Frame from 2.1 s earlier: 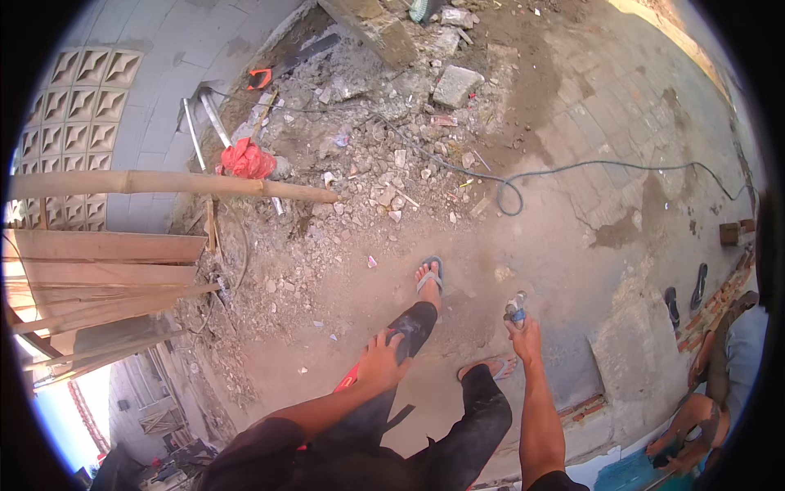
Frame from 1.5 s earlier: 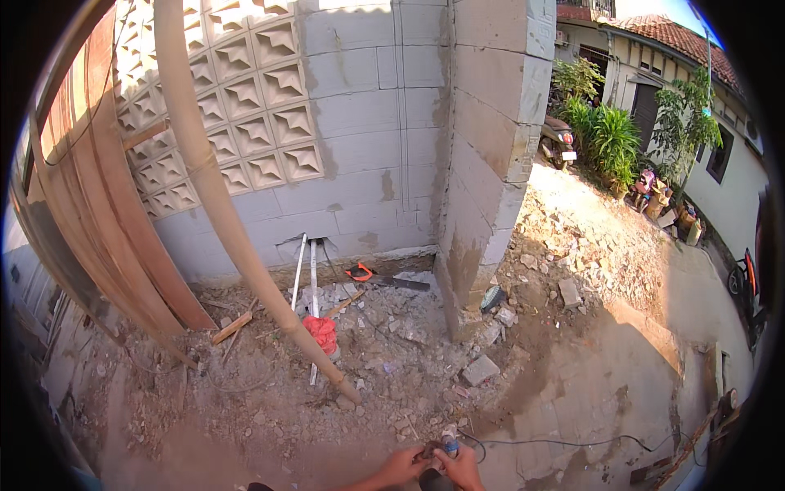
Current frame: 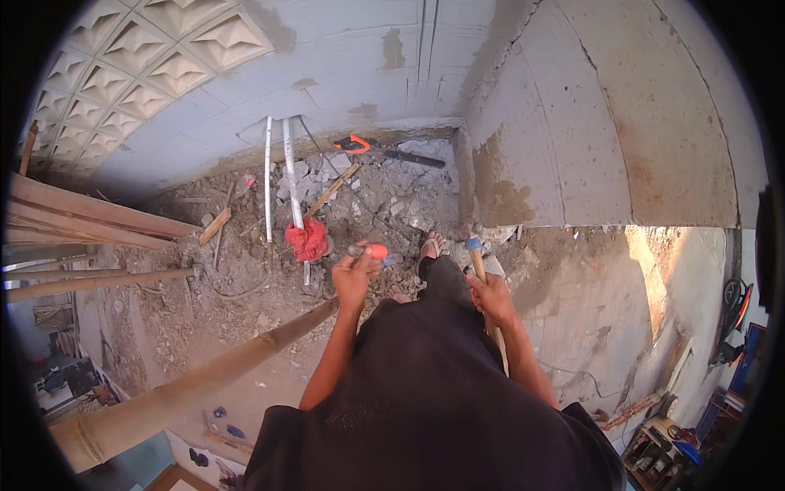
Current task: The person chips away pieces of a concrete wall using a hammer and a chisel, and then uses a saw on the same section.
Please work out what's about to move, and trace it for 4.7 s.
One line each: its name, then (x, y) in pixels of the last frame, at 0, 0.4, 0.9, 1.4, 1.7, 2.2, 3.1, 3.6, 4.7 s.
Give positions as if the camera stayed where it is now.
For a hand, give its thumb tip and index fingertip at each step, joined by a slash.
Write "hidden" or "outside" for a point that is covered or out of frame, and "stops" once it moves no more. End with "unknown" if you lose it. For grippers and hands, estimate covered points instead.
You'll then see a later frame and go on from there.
ball-peen hammer with blue-taped wooden handle: (477, 259) (465, 205) (459, 169) (473, 172) (480, 177) (484, 139) (461, 154) (486, 160) (475, 128)
steel chisel with orange grip: (368, 250) (414, 228) (438, 192) (448, 188) (454, 197) (415, 129) (425, 94) (440, 102) (440, 87)
left hand: (369, 252)/(369, 245) (424, 229)/(424, 219) (438, 199)/(442, 188) (452, 201)/(459, 173) (459, 210)/(466, 190) (418, 136)/(420, 120) (434, 100)/(429, 92) (461, 101)/(446, 105) (460, 80)/(452, 87)
right hand: (469, 275)/(473, 289) (455, 221)/(456, 227) (442, 188)/(448, 186) (459, 191)/(464, 189) (466, 195)/(473, 193) (472, 159)/(473, 160) (454, 160)/(452, 158) (477, 167)/(477, 162) (471, 132)/(471, 133)

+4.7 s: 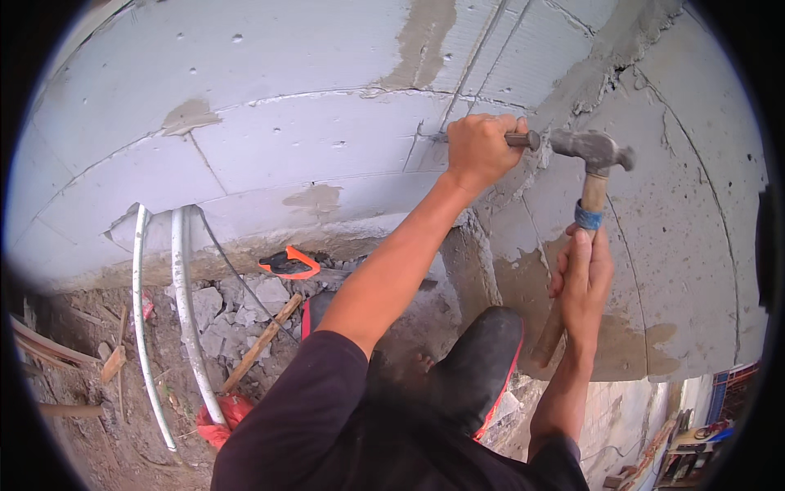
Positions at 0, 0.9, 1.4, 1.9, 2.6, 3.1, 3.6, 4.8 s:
ball-peen hammer with blue-taped wooden handle: (587, 223) (582, 195) (632, 217) (624, 200) (582, 305) (619, 322) (573, 236) (682, 248)
steel chisel with orange grip: (485, 139) (481, 132) (486, 134) (477, 130) (510, 157) (502, 157) (492, 145) (500, 135)
left hand: (529, 126)/(511, 139) (521, 126)/(520, 121) (527, 120)/(516, 129) (518, 112)/(503, 124) (556, 158)/(535, 165) (542, 146)/(525, 163) (539, 133)/(521, 148) (540, 124)/(522, 128)
right hand: (586, 235)/(570, 234) (588, 208)/(571, 220) (610, 214)/(592, 217) (615, 206)/(595, 211) (578, 313)/(564, 299) (606, 329)/(599, 308) (586, 258)/(575, 249) (636, 228)/(616, 223)

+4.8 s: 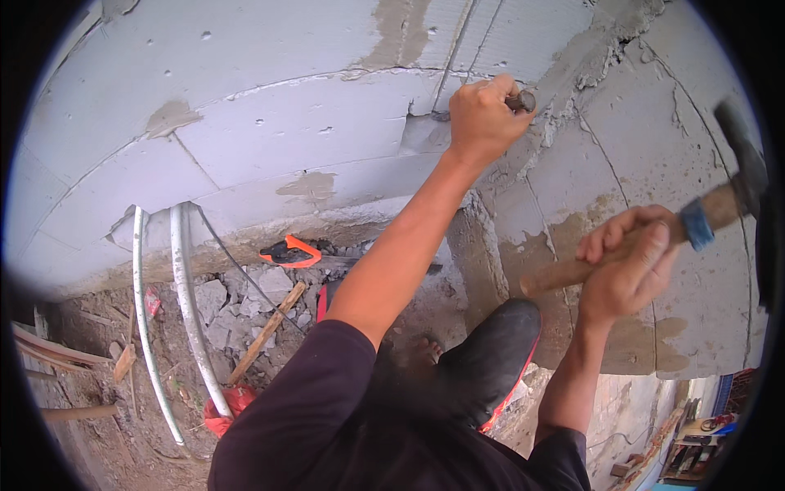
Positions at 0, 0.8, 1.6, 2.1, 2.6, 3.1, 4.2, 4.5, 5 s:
ball-peen hammer with blue-taped wooden handle: (689, 227) (579, 185) (668, 299) (560, 192) (626, 213) (615, 270) (625, 272) (638, 245) (620, 227)
steel chisel with orange grip: (486, 109) (465, 110) (473, 130) (464, 125) (471, 122) (479, 172) (507, 126) stops
left hand: (528, 95)/(509, 101) (514, 96)/(497, 106) (516, 110)/(499, 127) (512, 109)/(494, 117) (512, 105)/(497, 113) (535, 179)/(519, 175) (548, 128)/(532, 127) (546, 119)/(532, 118) (543, 116)/(532, 116)
right hand: (637, 204)/(616, 198) (578, 207)/(566, 223) (638, 276)/(620, 257) (563, 211)/(556, 221) (583, 213)/(570, 218) (605, 271)/(588, 267) (617, 277)/(600, 271) (641, 252)/(622, 243) (612, 231)/(597, 240)

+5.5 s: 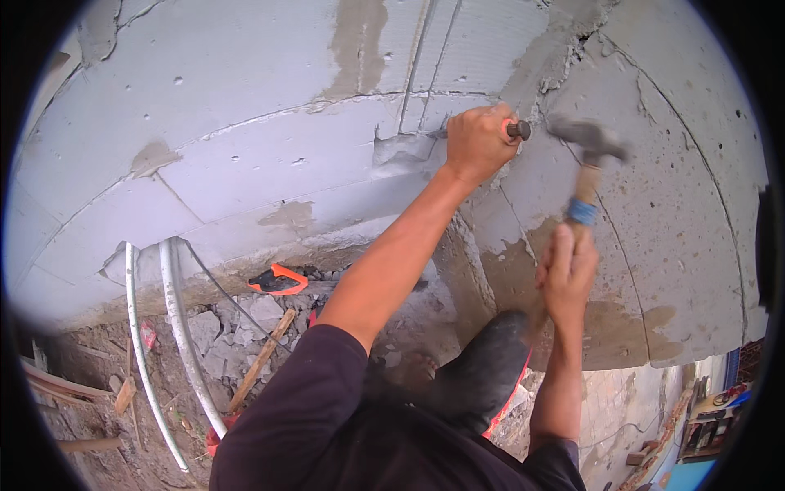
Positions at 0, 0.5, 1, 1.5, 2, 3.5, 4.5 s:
ball-peen hammer with blue-taped wooden handle: (580, 217) (591, 248) (578, 281) (602, 307) (543, 227) (553, 310) (558, 265)
steel chisel with orange grip: (480, 133) (445, 162) (458, 175) (455, 154) (450, 146) (459, 174) (457, 152)
left hand: (516, 125)/(507, 127) (478, 152)/(469, 155) (504, 172)/(487, 181) (494, 148)/(480, 157) (493, 133)/(475, 145) (495, 184)/(481, 185) (492, 158)/(476, 156)
right hand: (592, 235)/(577, 243) (582, 253)/(566, 263) (573, 285)/(554, 290) (582, 295)/(562, 285) (548, 243)/(538, 256) (542, 316)/(528, 314) (538, 260)/(524, 267)

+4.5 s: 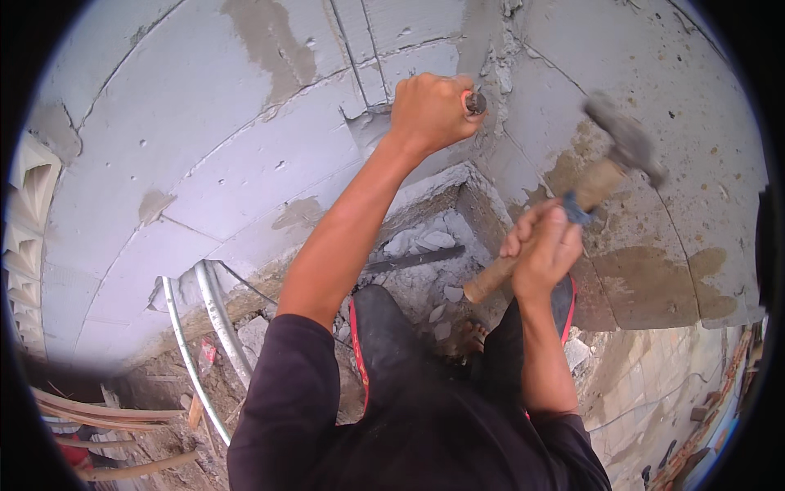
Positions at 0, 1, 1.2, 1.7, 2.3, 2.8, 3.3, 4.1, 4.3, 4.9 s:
ball-peen hammer with blue-taped wooden handle: (574, 210) (583, 196) (554, 211) (484, 246) (584, 259) (654, 281) (546, 194) (615, 227) (606, 229) (629, 219)
steel chisel with orange grip: (434, 108) (442, 200) (408, 282) (396, 287) (453, 121) (449, 108) (434, 102) (454, 123) (457, 109) (454, 97)
left hand: (475, 104)/(456, 106) (464, 197)/(450, 201) (429, 274)/(421, 279) (412, 283)/(401, 286) (506, 116)/(485, 130) (491, 87)/(475, 107) (484, 76)/(468, 96) (504, 127)/(488, 129) (508, 121)/(493, 117) (503, 99)/(486, 97)
right hand: (549, 208)/(535, 219) (572, 222)/(560, 223) (503, 207)/(496, 212) (472, 248)/(478, 259) (562, 264)/(559, 268) (623, 281)/(596, 253) (556, 208)/(547, 218) (609, 234)/(584, 242) (599, 234)/(576, 243) (616, 222)/(588, 209)

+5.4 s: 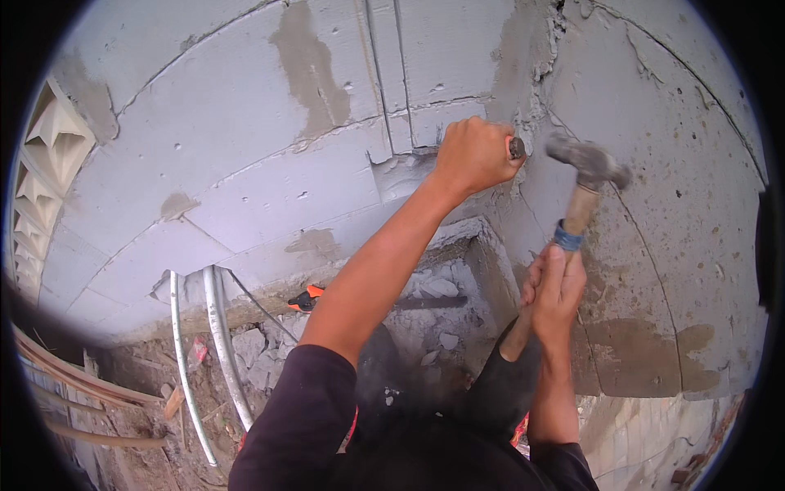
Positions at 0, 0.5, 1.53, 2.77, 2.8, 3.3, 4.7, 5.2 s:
ball-peen hammer with blue-taped wooden handle: (565, 241) (575, 274) (635, 242) (554, 296) (555, 299) (543, 324) (566, 347) (537, 264)
steel chisel with orange grip: (471, 150) (467, 159) (477, 143) (461, 191) (460, 193) (451, 200) (448, 184) (448, 177)
left hand: (511, 151)/(496, 149) (511, 158)/(494, 159) (517, 140)/(501, 139) (501, 205)/(483, 203) (498, 207)/(482, 206) (481, 221)/(476, 221) (488, 199)/(476, 197) (494, 176)/(478, 177)
right hand: (568, 249)/(552, 261) (568, 274)/(553, 288) (604, 236)/(584, 244) (544, 303)/(532, 310) (544, 305)/(532, 312) (533, 328)/(524, 334) (530, 347)/(523, 332) (538, 284)/(529, 297)

